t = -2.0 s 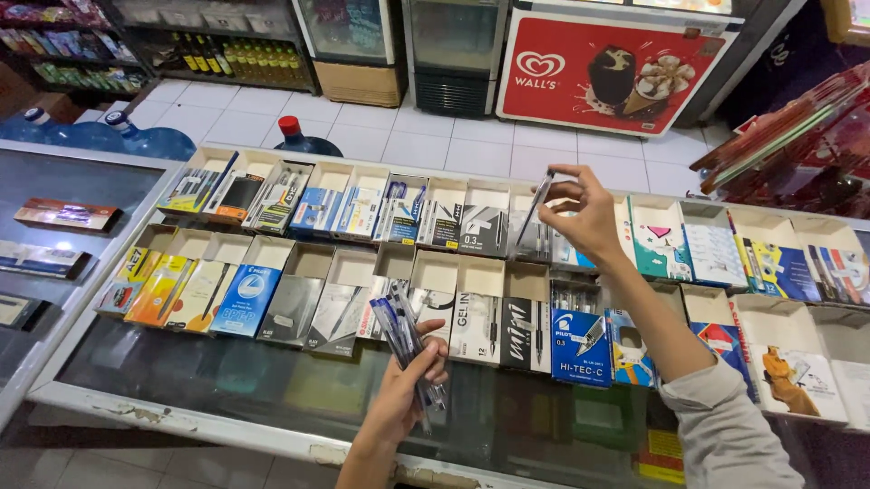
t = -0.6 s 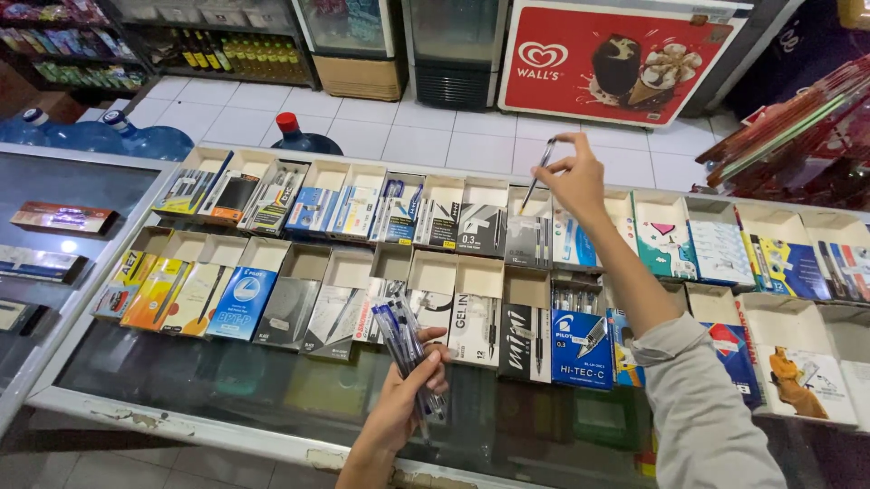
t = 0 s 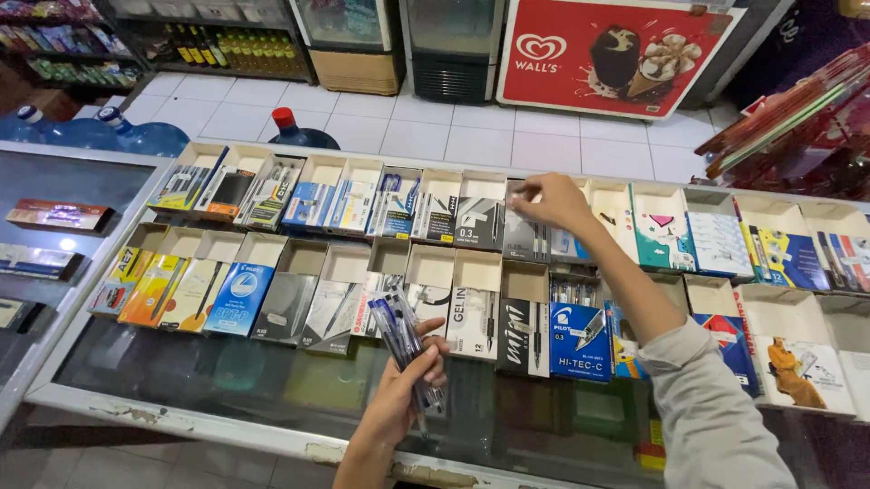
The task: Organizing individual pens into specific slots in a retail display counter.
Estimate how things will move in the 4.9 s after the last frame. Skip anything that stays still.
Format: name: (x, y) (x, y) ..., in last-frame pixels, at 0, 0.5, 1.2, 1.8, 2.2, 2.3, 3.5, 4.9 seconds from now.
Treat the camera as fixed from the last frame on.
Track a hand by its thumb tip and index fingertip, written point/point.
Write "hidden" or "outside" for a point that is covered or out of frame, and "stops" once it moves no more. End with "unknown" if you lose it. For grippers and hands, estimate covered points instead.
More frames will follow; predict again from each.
bunch of blue and black pens: (404, 344) (411, 349) (416, 361) (402, 364) (306, 364) (238, 358) (123, 301) (88, 288)
clear pen with dark tip: hidden hidden (440, 322) (491, 256) (462, 196) (415, 165) (293, 175) hidden
left hand: (434, 352)/(441, 319) (430, 368)/(446, 337) (438, 363)/(455, 338) (428, 367)/(445, 329) (335, 360)/(350, 314) (269, 351)/(285, 305) (140, 295)/(175, 265) (90, 280)/(150, 259)
right hand: (508, 201)/(516, 195) (428, 336)/(404, 280) (446, 331)/(433, 271) (494, 263)/(513, 205) (466, 199)/(488, 141) (420, 170)/(439, 112) (290, 175)/(297, 141) (57, 305)/(69, 311)

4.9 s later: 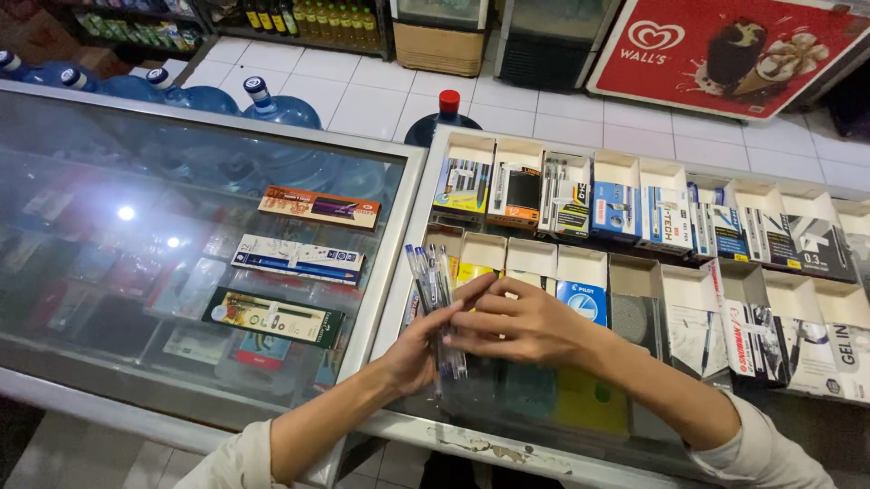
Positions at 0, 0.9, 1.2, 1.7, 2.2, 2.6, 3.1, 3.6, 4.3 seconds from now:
bunch of blue and black pens: (436, 307) (449, 316) (509, 332) (529, 321) (525, 317) (532, 314) (539, 320) (549, 329) (526, 320)
clear fine-tip pen: hidden (758, 174) (704, 139) (650, 168) (628, 205) hidden hidden hidden hidden
clear fine-tip pen: hidden hidden hidden hidden hidden hidden hidden (640, 211) (664, 164)
left hand: (457, 301)/(487, 276) (490, 323)/(502, 288) (550, 347)/(557, 298) (564, 330)/(569, 283) (558, 323)/(563, 278) (567, 327)/(573, 280) (570, 351)/(582, 314) (588, 346)/(598, 304) (557, 330)/(564, 287)
right hand: (465, 332)/(457, 336) (760, 169)/(838, 141) (706, 128)/(754, 89) (644, 169)/(661, 138) (630, 183)/(630, 185) (645, 183)/(643, 167) (578, 319)/(555, 260) (648, 205)/(677, 154) (661, 162)/(679, 125)

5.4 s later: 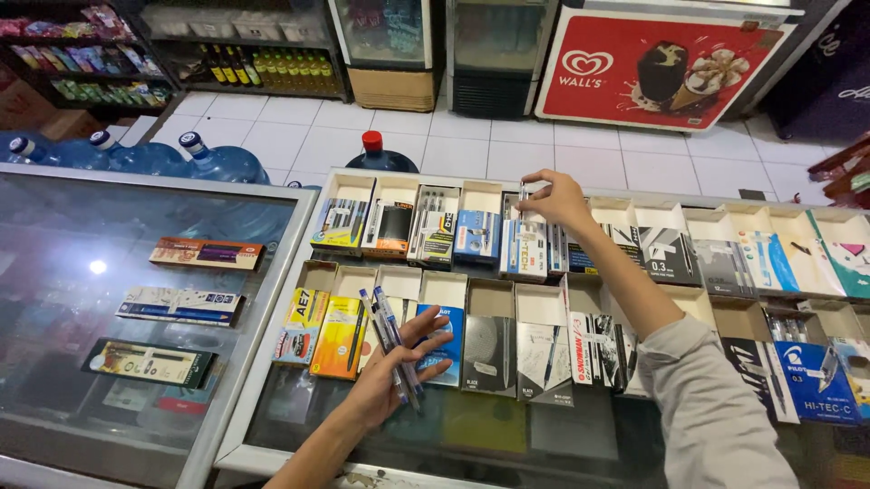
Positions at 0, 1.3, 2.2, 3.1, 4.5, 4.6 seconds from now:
bunch of blue and black pens: (391, 346) (402, 353) (411, 405) (438, 388) (468, 396) (466, 392)
blue-capped pen: hidden (409, 330) (576, 275) (570, 205) hidden hidden
left hand: (418, 360)/(435, 310) (426, 374)/(449, 327) (444, 400)/(476, 381) (463, 372)/(479, 339) (495, 414)/(494, 368) (499, 414)/(501, 368)
right hand: (517, 210)/(522, 182) (412, 350)/(399, 281) (580, 277)/(622, 236) (569, 212)/(575, 178) (471, 410)/(452, 351) (473, 404)/(455, 344)

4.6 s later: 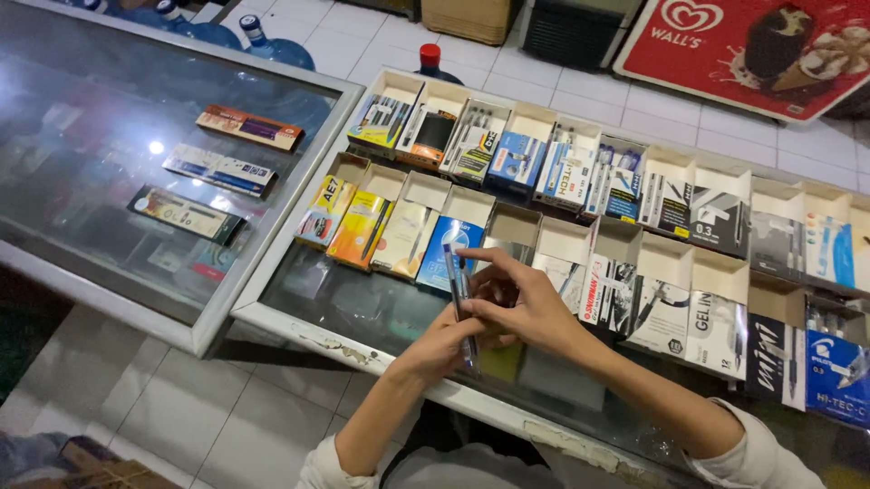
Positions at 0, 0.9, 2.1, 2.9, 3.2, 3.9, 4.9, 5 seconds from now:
clear black pen: hidden (860, 153) (732, 196) (726, 197) hidden hidden hidden hidden
blue-capped clear ballpoint pen: hidden (466, 300) (626, 330) (627, 334) (632, 330) (557, 344) (536, 78) (535, 84)
left hand: (488, 332)/(499, 292) (515, 315)/(529, 274) (671, 341)/(678, 298) (669, 344)/(681, 304) (676, 341)/(687, 298) (581, 375)/(609, 357) (420, 201)/(468, 222) (419, 207)/(467, 228)
right hand: (463, 307)/(458, 250) (864, 149)/outside (729, 200)/(736, 170) (730, 193)/(730, 175) (736, 243)/(729, 219) (590, 423)/(558, 410) (542, 64)/(573, 21) (542, 71)/(565, 28)

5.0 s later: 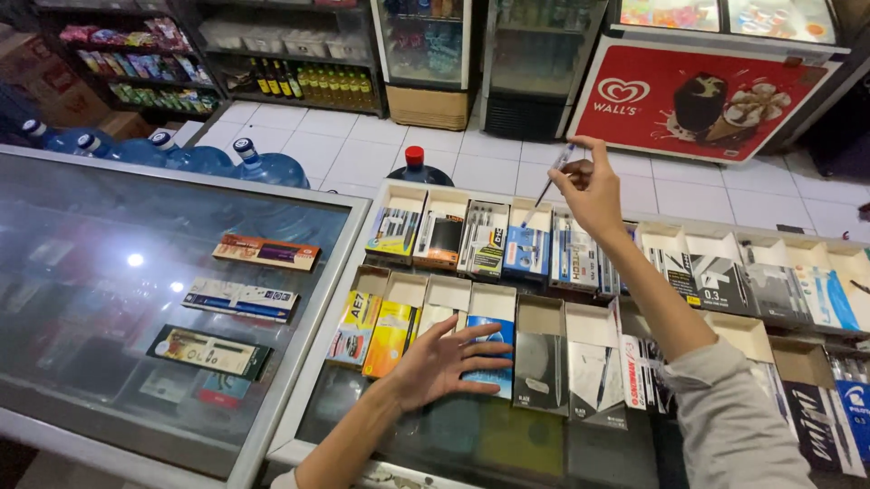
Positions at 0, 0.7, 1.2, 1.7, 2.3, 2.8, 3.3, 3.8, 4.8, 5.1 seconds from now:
blue-capped clear ballpoint pen: (546, 186) (542, 179) (518, 218) hidden hidden hidden hidden hidden hidden hidden
left hand: (456, 317)/(502, 329) (457, 335)/(514, 352) (463, 340)/(513, 352) (448, 329)/(512, 346) outside outside outside unknown
right hand: (552, 174)/(568, 139) (546, 163)/(561, 134) (516, 215)/(521, 193) (519, 200)/(516, 198) outside outside unknown

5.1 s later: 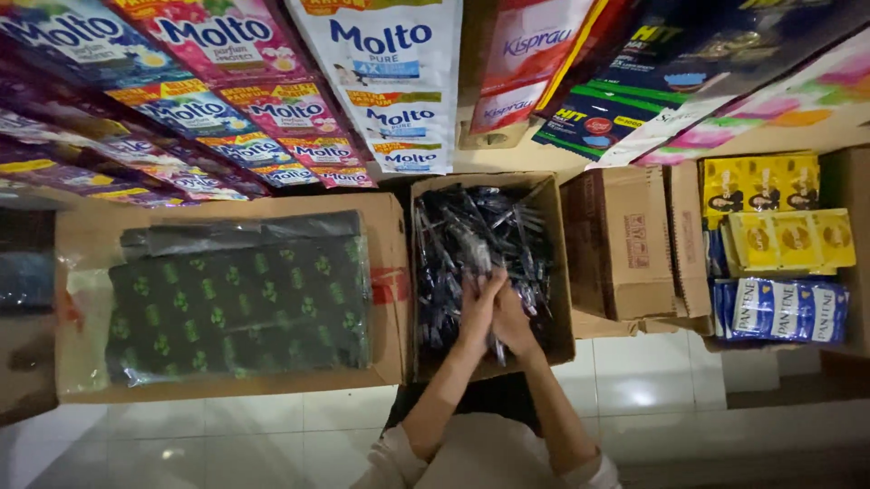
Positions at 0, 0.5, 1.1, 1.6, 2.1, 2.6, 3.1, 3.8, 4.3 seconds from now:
handful of assorted pens: (481, 278) (467, 301) (444, 349) (469, 308) (487, 332) (473, 304) (473, 294) (429, 341) (442, 352)
left hand: (512, 270)/(480, 260) (482, 294)/(493, 310) (470, 347)/(464, 357) (508, 308)/(483, 307) (504, 315)/(498, 329) (497, 289)/(486, 288) (514, 281)/(484, 285) (449, 335)/(448, 353) (464, 340)/(459, 348)
right hand: (497, 275)/(509, 264) (492, 266)/(490, 256) (502, 287)/(505, 254) (504, 294)/(514, 268) (500, 349)/(497, 312) (529, 282)/(524, 251) (518, 271)/(516, 247) (493, 329)/(529, 294) (517, 323)/(532, 301)

